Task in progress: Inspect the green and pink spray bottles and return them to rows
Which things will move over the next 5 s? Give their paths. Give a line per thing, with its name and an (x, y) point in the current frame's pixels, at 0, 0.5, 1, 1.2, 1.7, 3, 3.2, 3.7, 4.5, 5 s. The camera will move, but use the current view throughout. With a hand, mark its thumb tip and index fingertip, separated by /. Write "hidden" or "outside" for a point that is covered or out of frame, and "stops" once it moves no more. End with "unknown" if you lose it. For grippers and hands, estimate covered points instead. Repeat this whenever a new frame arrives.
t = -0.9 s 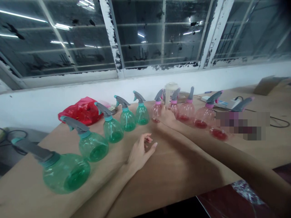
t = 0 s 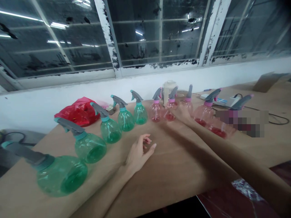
pink spray bottle: (171, 109) (164, 130) (143, 153) (143, 157) (146, 166) (146, 170) (147, 173) (145, 170) (143, 176) (145, 176)
left hand: (153, 145)/(150, 137) (151, 143)/(146, 133) (148, 140)/(143, 128) (142, 139)/(143, 134) (144, 138)/(148, 133) (143, 131)/(152, 134) (145, 133)/(150, 138) (143, 131)/(151, 134) (147, 133)/(156, 141) (145, 133)/(156, 139)
right hand: (168, 107)/(173, 103) (161, 141)/(167, 129) (138, 182)/(137, 143) (137, 191)/(138, 145) (164, 129)/(163, 129) (163, 136)/(164, 129) stops

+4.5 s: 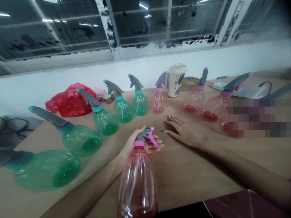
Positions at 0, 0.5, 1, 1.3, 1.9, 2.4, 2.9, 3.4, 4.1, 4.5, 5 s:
pink spray bottle: (138, 178) (140, 177) (139, 176) (141, 171) (142, 176) (134, 151) (152, 130) (179, 104) (174, 98) stops
left hand: (145, 127)/(156, 137) (144, 127)/(155, 135) (143, 126)/(153, 135) (140, 124)/(152, 132) (142, 125)/(151, 135) (121, 113)/(132, 117) (138, 125)/(136, 114) (154, 142)/(150, 129) stops

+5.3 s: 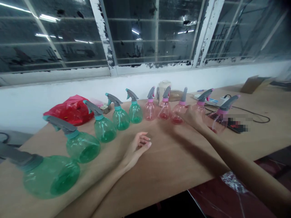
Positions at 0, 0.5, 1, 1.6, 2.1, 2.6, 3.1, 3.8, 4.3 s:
pink spray bottle: (180, 110) (160, 138) (154, 144) (142, 159) (138, 169) (140, 174) (141, 173) (136, 175) (139, 173)
left hand: (149, 142)/(147, 135) (148, 141)/(147, 135) (145, 139)/(145, 131) (137, 127)/(139, 122) (137, 131)/(143, 133) (140, 132)/(142, 138) (138, 131)/(147, 135) (139, 131)/(148, 138) (137, 131)/(148, 136)
right hand: (175, 111)/(186, 107) (158, 152)/(167, 133) (152, 169)/(155, 137) (149, 153)/(146, 145) (155, 136)/(153, 130) (156, 138)/(153, 129) stops

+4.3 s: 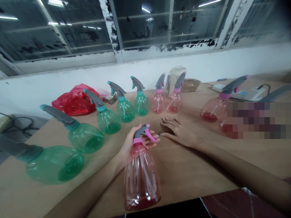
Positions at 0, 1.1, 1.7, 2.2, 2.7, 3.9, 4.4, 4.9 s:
pink spray bottle: (141, 171) (143, 169) (141, 168) (142, 170) (140, 168) (194, 119) (193, 105) (194, 100)
left hand: (141, 125)/(153, 131) (140, 124)/(150, 130) (140, 124)/(151, 130) (141, 125)/(152, 130) (141, 125)/(149, 131) (223, 100)/(212, 95) (180, 128)/(177, 115) (176, 133)/(175, 126)
right hand: (163, 135)/(161, 123) (163, 135)/(160, 123) (163, 135)/(160, 123) (163, 136)/(160, 123) (162, 136)/(161, 123) (196, 141)/(201, 116) (188, 114)/(200, 104) (188, 107)/(204, 97)

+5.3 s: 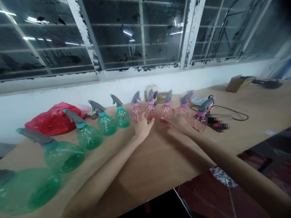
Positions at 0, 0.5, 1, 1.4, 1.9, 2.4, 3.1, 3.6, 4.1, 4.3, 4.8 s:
pink spray bottle: (182, 112) (182, 112) (182, 112) (182, 110) (186, 119) (163, 132) (138, 159) (127, 152) (119, 166) (120, 172) (122, 172)
pink spray bottle: (199, 120) (199, 120) (199, 120) (197, 120) (208, 128) (208, 132) stops
left hand: (154, 120)/(146, 114) (156, 108)/(149, 111) (175, 113)/(170, 110) (190, 112)/(177, 108) (194, 120)/(181, 115) (170, 135)/(159, 126) (136, 145)/(133, 139) (128, 136)/(131, 129) (123, 134)/(129, 136) (126, 135)/(127, 141) (122, 133)/(134, 137)
right hand: (162, 117)/(172, 109) (161, 115)/(170, 108) (201, 127)/(209, 123) (193, 121)/(202, 114) (205, 131)/(212, 124) (215, 143)/(237, 124) (133, 183)/(139, 152) (126, 177)/(128, 146) (141, 128)/(140, 134) (140, 130)/(140, 137) (139, 136)/(140, 139)

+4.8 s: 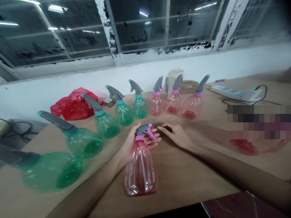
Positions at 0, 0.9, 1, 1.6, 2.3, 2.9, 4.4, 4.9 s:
pink spray bottle: (140, 165) (139, 162) (139, 162) (139, 165) (137, 165) (140, 162) (191, 128) (216, 117)
left hand: (141, 123)/(154, 129) (139, 122)/(150, 127) (139, 122)/(150, 127) (141, 122)/(150, 129) (141, 123)/(149, 129) (139, 123)/(151, 128) (166, 158)/(162, 135) (165, 154)/(163, 138)
right hand: (161, 128)/(161, 132) (159, 137)/(157, 127) (159, 137)/(158, 127) (159, 138)/(158, 127) (159, 138)/(158, 127) (159, 138)/(157, 127) (188, 145)/(190, 122) (206, 122)/(213, 115)

